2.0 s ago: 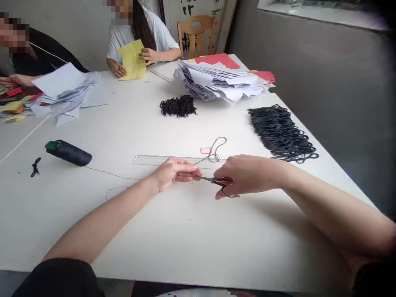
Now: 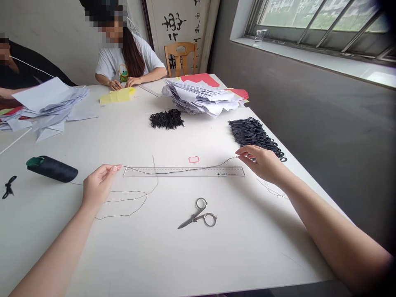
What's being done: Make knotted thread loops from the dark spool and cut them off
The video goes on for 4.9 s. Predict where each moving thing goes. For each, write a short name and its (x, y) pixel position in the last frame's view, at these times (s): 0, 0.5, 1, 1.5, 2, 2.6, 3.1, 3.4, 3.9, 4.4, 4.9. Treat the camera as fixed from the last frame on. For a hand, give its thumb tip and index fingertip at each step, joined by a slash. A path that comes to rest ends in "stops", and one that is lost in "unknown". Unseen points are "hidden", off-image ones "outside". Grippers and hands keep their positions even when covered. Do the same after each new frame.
thin dark spool thread: (127, 198) (127, 198) (127, 198) (127, 198) (128, 204) (141, 207) stops
left hand: (119, 168)/(120, 171) (127, 173)/(129, 175) unknown
right hand: (240, 157)/(238, 157) (236, 160)/(235, 159) (244, 161)/(243, 164) (233, 166)/(230, 164) (235, 168)/(233, 170) (246, 166)/(235, 162) (243, 171)/(234, 164) (241, 168)/(237, 163) (239, 161)/(239, 165) (244, 164)/(240, 166) (238, 172)/(238, 166)

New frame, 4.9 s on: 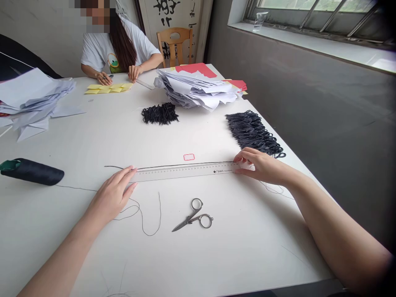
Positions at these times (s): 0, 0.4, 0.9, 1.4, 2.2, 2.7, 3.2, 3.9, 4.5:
left hand: (136, 184)/(137, 170) (134, 184)/(136, 171) (124, 183)/(120, 170) (105, 179)/(107, 177) (102, 173)/(100, 162) (104, 184)/(110, 173) (115, 175)/(108, 164) (113, 174)/(107, 164) (111, 174)/(105, 164)
right hand: (235, 170)/(235, 163) (235, 170)/(237, 164) (234, 170)/(236, 165) (234, 170)/(237, 165) (234, 171)/(237, 165) (234, 170)/(237, 165) (237, 162)/(230, 158) (235, 171)/(237, 176) (235, 177)/(225, 172)

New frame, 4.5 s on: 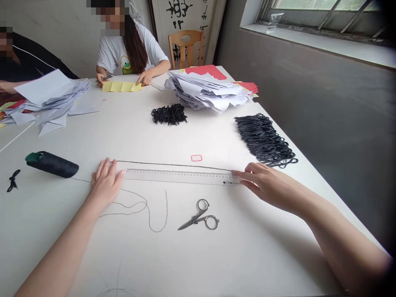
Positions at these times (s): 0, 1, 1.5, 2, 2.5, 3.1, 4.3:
clear plastic ruler: (187, 177) (187, 177) (187, 178) (181, 178) (179, 175) stops
twisted black cord: (176, 165) (174, 143) stops
left hand: (122, 170)/(116, 160) (124, 155)/(120, 143) (152, 179)/(154, 161) (151, 177)/(156, 168) (149, 174)/(156, 167) (149, 170)/(157, 165) (147, 162)/(154, 159)
right hand: (244, 180)/(233, 174) (233, 144)/(227, 134) (227, 191)/(229, 179) (223, 181)/(210, 170) (219, 179)/(206, 169) (220, 178)/(205, 168) (217, 184)/(206, 170)

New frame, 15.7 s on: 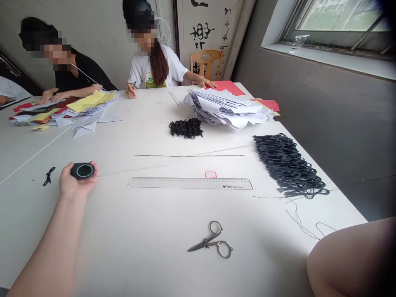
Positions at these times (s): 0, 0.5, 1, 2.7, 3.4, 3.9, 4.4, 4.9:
dark thread spool: (83, 171) (72, 163) (84, 162) (88, 165) stops
thin dark spool thread: (189, 156) (192, 199) (199, 202) (164, 179) (191, 142) (154, 180) (154, 183) (153, 184)
left hand: (74, 165)/(81, 163) (86, 166)/(84, 167) (105, 162)/(79, 161) (138, 145)/(143, 129) (149, 141)/(146, 147) (208, 194)/(209, 189) (204, 182)/(200, 186) (201, 182)/(198, 186)

